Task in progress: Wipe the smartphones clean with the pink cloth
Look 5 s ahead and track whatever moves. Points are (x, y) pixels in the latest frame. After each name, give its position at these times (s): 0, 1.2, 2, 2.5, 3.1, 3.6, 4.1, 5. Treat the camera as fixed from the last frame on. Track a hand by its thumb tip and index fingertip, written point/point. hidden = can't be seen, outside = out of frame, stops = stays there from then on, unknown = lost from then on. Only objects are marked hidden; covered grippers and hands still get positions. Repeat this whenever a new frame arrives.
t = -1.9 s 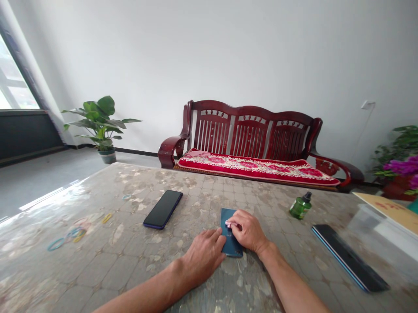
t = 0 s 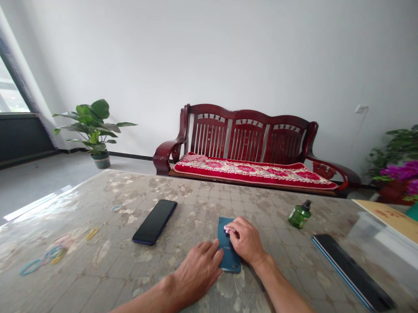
teal-backed smartphone: (229, 245) (229, 244) (230, 243) (230, 244) (230, 243) (230, 243) (230, 243) (235, 254)
left hand: (222, 271)/(221, 260) (221, 268)/(223, 258) (222, 269)/(222, 262) (222, 270)/(223, 260) (223, 268)/(222, 260) (222, 269)/(222, 260) (221, 269)/(222, 261) (227, 268)/(232, 263)

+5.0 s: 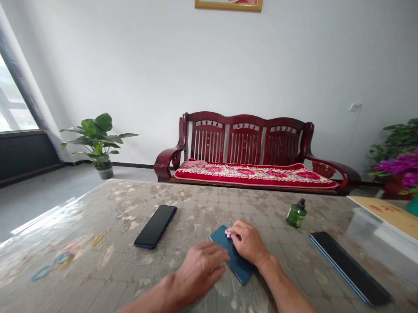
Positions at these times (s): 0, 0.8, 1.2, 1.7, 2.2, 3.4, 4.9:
teal-backed smartphone: (233, 254) (224, 241) (220, 240) (223, 235) (222, 234) (226, 233) (226, 233)
small pink cloth: (229, 234) (234, 233) (235, 229) (237, 227) (232, 225) (240, 237) (241, 227)
left hand: (224, 268)/(229, 262) (216, 255)/(214, 236) (204, 253)/(209, 233) (208, 247)/(212, 226) (208, 244)/(210, 223) (211, 242)/(213, 224) (210, 241)/(214, 225)
right hand: (234, 233)/(226, 236) (238, 233)/(232, 236) (241, 229)/(233, 232) (241, 226)/(235, 229) (234, 224)/(231, 228) (245, 234)/(239, 239) (245, 227)/(240, 230)

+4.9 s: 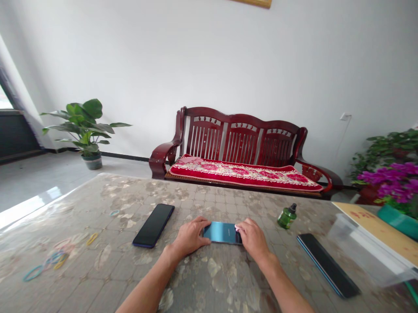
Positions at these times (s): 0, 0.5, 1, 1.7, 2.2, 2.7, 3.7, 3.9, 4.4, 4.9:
teal-backed smartphone: (223, 233) (222, 233) (222, 230) (215, 222) (217, 220) (222, 217) (229, 215) (227, 215) (221, 219) (219, 220)
small pink cloth: (237, 228) (236, 233) (236, 232) (218, 219) (224, 215) (243, 213) (243, 209) (235, 205) (229, 206) (231, 212)
left hand: (208, 241)/(211, 225) (207, 241)/(212, 226) (210, 241)/(213, 228) (211, 223)/(210, 224) (210, 220)/(209, 221) (208, 215)/(208, 218) (228, 213)/(227, 215) (225, 214)/(226, 212) (217, 215)/(220, 214) (212, 212)/(213, 211)
right hand: (241, 228)/(236, 231) (240, 233)/(235, 236) (238, 228)/(236, 233) (223, 219)/(218, 219) (228, 214)/(223, 215) (242, 208)/(241, 214) (245, 208)/(241, 208) (239, 207)/(234, 205) (236, 209)/(229, 205) (233, 212)/(229, 212)

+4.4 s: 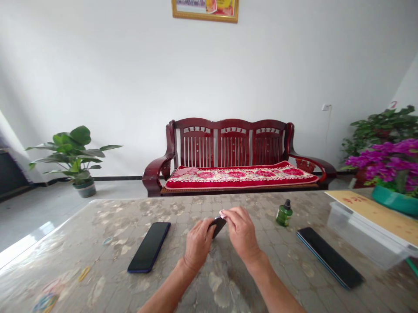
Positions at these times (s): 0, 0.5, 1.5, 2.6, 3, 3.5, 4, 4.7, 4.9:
teal-backed smartphone: (217, 228) (215, 230) (223, 244) stops
small pink cloth: (222, 214) (226, 219) (227, 236) (225, 237) (224, 228) (219, 227) (215, 230) (213, 223) (217, 227)
left hand: (212, 225)/(215, 223) (207, 223)/(208, 222) (214, 238)/(213, 226) (216, 266)/(220, 265) (216, 266)/(220, 265) (217, 266)/(220, 264) stops
right hand: (228, 215)/(221, 213) (227, 219)/(224, 219) (226, 235)/(226, 238) (228, 236)/(224, 239) (227, 227)/(223, 230) (222, 226)/(219, 229) (218, 228)/(216, 232) (216, 223)/(214, 226) (219, 225)/(218, 228)

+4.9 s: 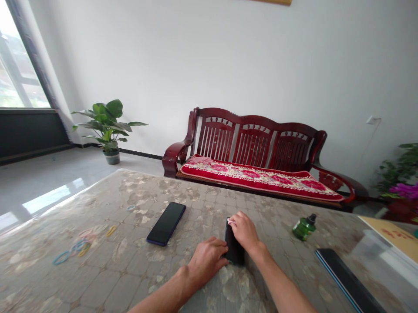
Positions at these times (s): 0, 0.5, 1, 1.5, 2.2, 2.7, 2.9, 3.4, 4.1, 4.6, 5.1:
small pink cloth: (230, 222) (230, 221) (232, 229) (236, 226) (246, 229) (248, 222) (250, 232) (240, 234) (226, 232) (232, 237) (244, 236)
left hand: (227, 260)/(230, 255) (226, 259)/(230, 256) (226, 259)/(228, 259) (228, 264)/(229, 265) (212, 243)/(222, 217) (221, 245)/(222, 224) (224, 253)/(220, 232) stops
right hand: (233, 220)/(230, 223) (233, 221)/(230, 223) (234, 229)/(231, 232) (237, 225)/(235, 228) (247, 229)/(246, 229) (249, 220)/(246, 220) (250, 232)/(248, 233) (241, 234)/(237, 235) (230, 231)/(226, 232) (236, 237)/(232, 239) (247, 237)/(243, 237)

